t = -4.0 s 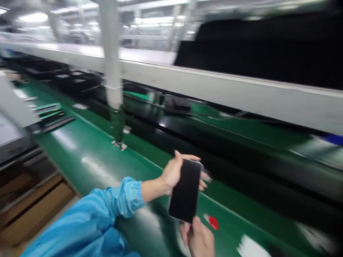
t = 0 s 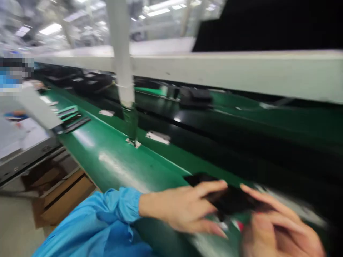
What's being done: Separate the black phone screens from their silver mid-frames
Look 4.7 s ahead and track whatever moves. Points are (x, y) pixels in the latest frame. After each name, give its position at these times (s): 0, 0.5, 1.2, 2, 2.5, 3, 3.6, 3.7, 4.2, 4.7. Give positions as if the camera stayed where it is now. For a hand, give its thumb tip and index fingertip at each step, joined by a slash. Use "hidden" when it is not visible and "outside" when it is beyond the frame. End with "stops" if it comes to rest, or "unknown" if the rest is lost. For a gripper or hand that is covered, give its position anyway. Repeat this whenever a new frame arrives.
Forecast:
silver phone mid-frame: hidden (196, 182) (216, 214) (217, 207) (202, 178) (208, 181) (227, 188) (235, 194) (226, 188) (220, 212)
black phone screen: (225, 198) (213, 155) (241, 196) (299, 241) outside (262, 227) (238, 211) (240, 199) (230, 185) (216, 210)
left hand: (224, 250)/(225, 213) (195, 146)/(209, 149) (211, 158)/(252, 183) (210, 148)/(254, 167) (189, 132)/(224, 144) (194, 135)/(220, 136) (222, 164)/(224, 152) (229, 172)/(225, 157) (239, 179)/(227, 161) (218, 167)/(234, 186)

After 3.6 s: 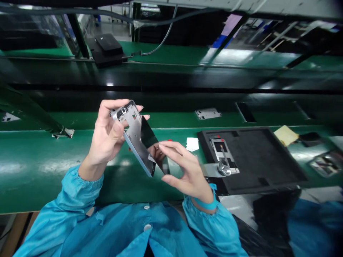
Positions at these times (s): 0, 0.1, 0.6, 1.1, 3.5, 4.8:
silver phone mid-frame: (134, 138) (139, 140) (134, 135) (139, 154) hidden hidden
black phone screen: (154, 145) (151, 136) (139, 130) (139, 154) hidden hidden
silver phone mid-frame: (207, 114) (207, 114) (207, 114) (207, 114) (207, 114) (300, 95)
black phone screen: (223, 155) (223, 155) (223, 155) (223, 155) (225, 149) (228, 147)
left hand: (118, 119)/(125, 105) (128, 124)/(129, 109) (142, 123)/(136, 111) (131, 121)/(150, 127) unknown
right hand: (159, 177)/(156, 146) (156, 173)/(155, 138) (144, 163)/(145, 133) (161, 148)/(152, 126) (221, 162)/(231, 157) (223, 158)/(235, 157)

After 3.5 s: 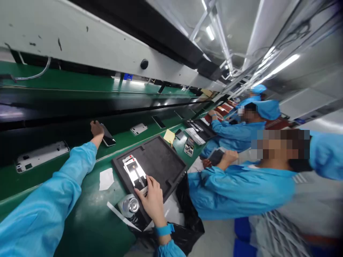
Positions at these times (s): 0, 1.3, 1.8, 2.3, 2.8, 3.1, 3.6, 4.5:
silver phone mid-frame: (138, 129) (109, 129) (0, 234) (55, 235) (69, 198) (74, 210) outside outside
black phone screen: (136, 173) (136, 169) (152, 176) outside hidden outside outside outside
right hand: (137, 188)/(144, 177) (138, 182)/(145, 177) (158, 189)/(161, 190) outside unknown

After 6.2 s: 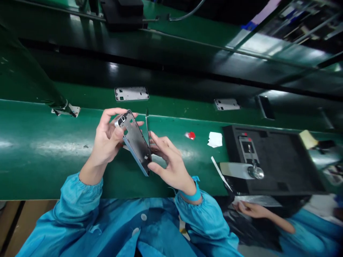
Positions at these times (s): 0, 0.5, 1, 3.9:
silver phone mid-frame: (135, 142) (130, 140) (141, 158) (237, 99)
black phone screen: (148, 136) (135, 135) (141, 158) (237, 98)
left hand: (121, 125)/(126, 114) (129, 123)/(125, 116) (127, 121)/(145, 128) (258, 75)/(244, 72)
right hand: (147, 167)/(147, 134) (134, 166)/(137, 133) (157, 140)/(140, 129) (244, 160)/(256, 154)

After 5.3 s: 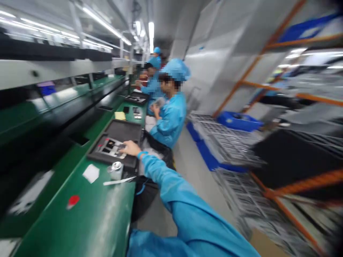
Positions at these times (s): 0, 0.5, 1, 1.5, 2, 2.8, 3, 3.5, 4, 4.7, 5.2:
black phone screen: (114, 148) (107, 146) outside outside outside outside outside outside outside outside outside
right hand: (108, 146)/(111, 143) (105, 146)/(103, 141) (48, 255)/(59, 249) outside (43, 229)/(60, 222) outside outside/(14, 244) (46, 214)/(58, 213) (69, 209)/(79, 205) outside outside

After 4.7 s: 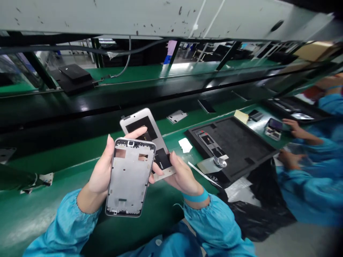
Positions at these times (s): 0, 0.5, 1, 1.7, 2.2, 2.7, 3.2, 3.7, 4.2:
silver phone mid-frame: (130, 178) (117, 148) (112, 144) (127, 151) (124, 148) (146, 177) (123, 164) (126, 174) (118, 162)
black phone screen: (148, 141) (150, 143) (142, 155) (133, 143) (124, 146) (147, 176) (122, 164) (126, 173) (118, 162)
left hand: (113, 130)/(147, 129) (88, 120)/(111, 115) (82, 117)/(99, 109) (126, 131)/(124, 126) (118, 123)/(126, 116) unknown
right hand: (172, 149)/(144, 159) (163, 167)/(151, 147) (148, 178)/(142, 155) (138, 177)/(135, 143) (119, 165)/(127, 139) (153, 142)/(149, 155) (147, 191)/(138, 205) (150, 198)/(141, 212) unknown

